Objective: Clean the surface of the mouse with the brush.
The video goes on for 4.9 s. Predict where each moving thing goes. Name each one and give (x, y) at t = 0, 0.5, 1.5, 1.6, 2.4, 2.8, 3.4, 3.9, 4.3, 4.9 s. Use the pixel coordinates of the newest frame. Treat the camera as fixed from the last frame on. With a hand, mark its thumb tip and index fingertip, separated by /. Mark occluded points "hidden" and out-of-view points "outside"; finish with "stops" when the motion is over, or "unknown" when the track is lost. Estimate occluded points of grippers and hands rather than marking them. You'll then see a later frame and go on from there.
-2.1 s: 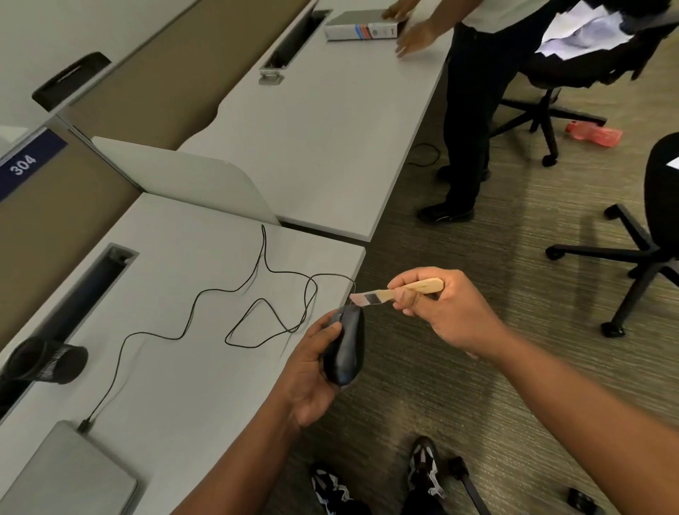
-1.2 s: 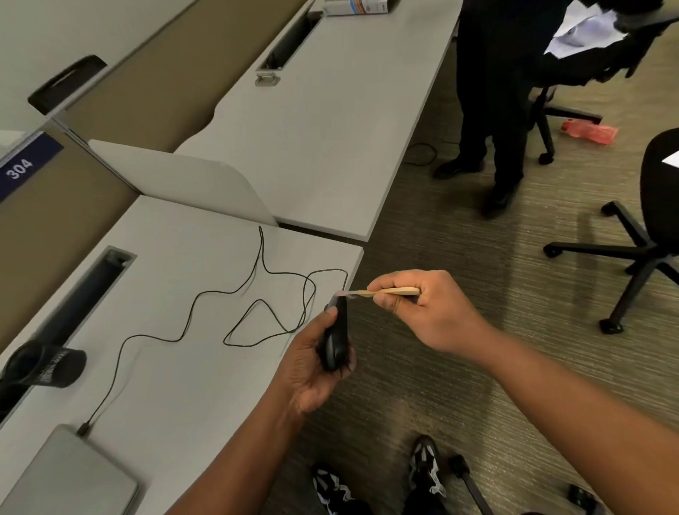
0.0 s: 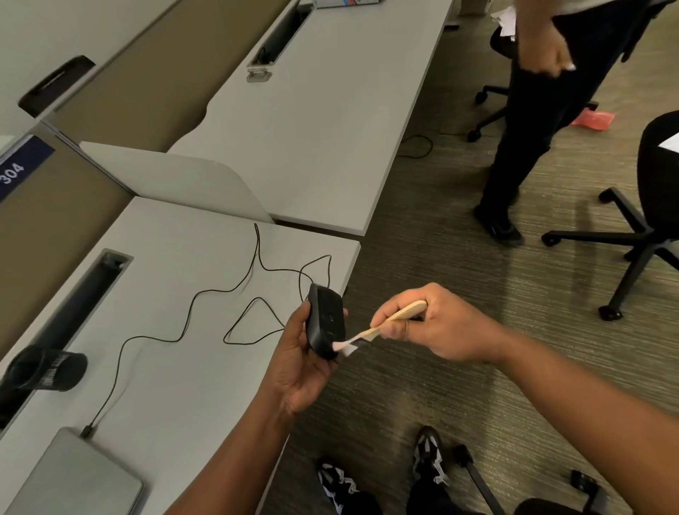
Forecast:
black wired mouse: (325, 321) (325, 323) (327, 324) (328, 324) (327, 321) (321, 320) (321, 322) (328, 336) (325, 340) (326, 341)
small wooden-handled brush: (380, 327) (380, 324) (388, 277) (380, 292) (365, 304) (366, 321) (364, 329) (381, 280) (388, 281) (388, 292)
left hand: (312, 307)/(334, 305) (310, 309)/(332, 308) (312, 309)/(334, 308) (313, 308)/(335, 307) (323, 306)/(340, 303) (313, 303)/(336, 305) (306, 307)/(331, 310) (324, 324)/(343, 316) (325, 330)/(345, 319) (326, 336)/(345, 321)
right hand: (381, 324)/(373, 326) (381, 314)/(372, 313) (385, 278)/(379, 277) (379, 290)/(373, 291) (368, 303)/(360, 302) (368, 317)/(361, 317) (369, 331)/(356, 331) (382, 286)/(373, 279) (388, 288)/(379, 282) (388, 291)/(381, 286)

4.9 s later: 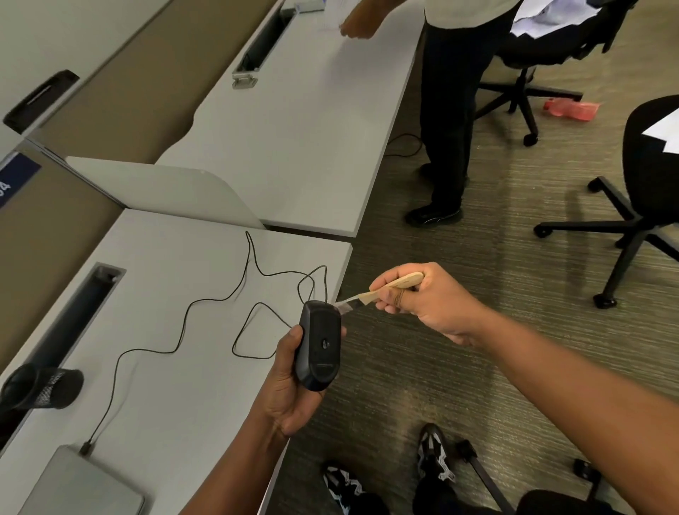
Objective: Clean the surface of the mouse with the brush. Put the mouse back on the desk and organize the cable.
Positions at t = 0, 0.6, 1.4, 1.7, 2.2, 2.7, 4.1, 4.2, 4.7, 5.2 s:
black wired mouse: (318, 345) (325, 346) (324, 341) (329, 345) (331, 344) (330, 344) (324, 345) (321, 345) (297, 348) (282, 349)
small wooden-handled brush: (378, 293) (371, 284) (355, 291) (356, 303) (355, 301) (349, 321) (360, 311) (365, 297) (338, 323) (312, 319)
left hand: (317, 340)/(337, 323) (325, 332)/(337, 330) (353, 360)/(292, 292) (355, 365)/(264, 288) (356, 368)/(271, 290) (355, 365)/(274, 288) (348, 363)/(294, 294) (345, 364)/(290, 297) (313, 341)/(270, 327) (296, 326)/(269, 335)
right hand: (378, 292)/(371, 287) (372, 285)/(364, 282) (350, 301)/(341, 301) (358, 305)/(344, 309) (354, 309)/(341, 312) (351, 327)/(340, 331) (360, 315)/(350, 319) (365, 297)/(354, 296) (329, 353)/(319, 321) (296, 383)/(295, 324)

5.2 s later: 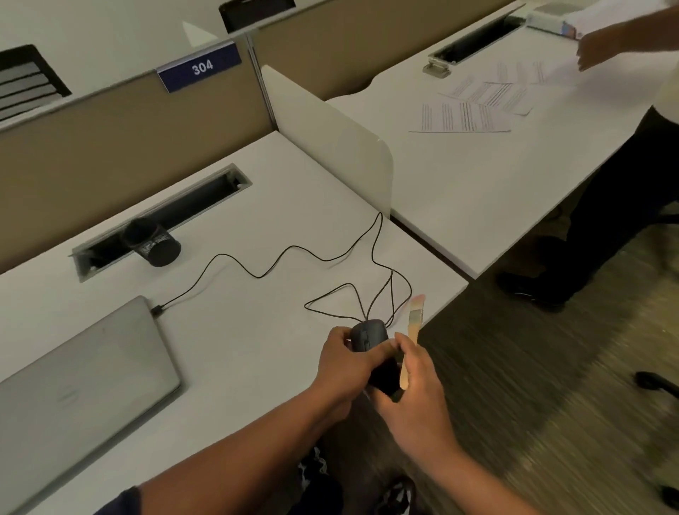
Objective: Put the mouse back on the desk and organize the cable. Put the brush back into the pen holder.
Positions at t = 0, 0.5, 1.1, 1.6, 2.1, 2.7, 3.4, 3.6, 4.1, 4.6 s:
black wired mouse: (373, 350) (386, 333) (354, 304) (332, 303) (333, 300) (337, 298) (343, 297) (343, 297) (343, 297) hidden
small wooden-handled brush: (412, 340) (402, 305) (349, 269) (326, 267) (327, 263) (327, 256) (199, 229) (171, 220) (143, 232) (139, 239)
black mouse cable: (373, 261) (345, 258) (299, 250) (271, 241) (268, 242) (260, 238) (264, 222) stops
left hand: (395, 337)/(360, 326) (335, 327)/(339, 298) (269, 250)/(273, 244) (223, 204)/(223, 197) (219, 220)/(221, 213) (213, 238)/(217, 213) (147, 318)/(132, 295) (139, 339)/(116, 313) (127, 347)/(116, 322) (128, 345)/(116, 320)
right hand: (365, 387)/(393, 333) (358, 352)/(382, 305) (318, 314)/(331, 273) (301, 308)/(311, 276) (303, 303)/(316, 272) (315, 278)/(320, 264) (213, 236)/(203, 233) (178, 217)/(169, 216) (149, 229)/(143, 230) (146, 242)/(139, 232)

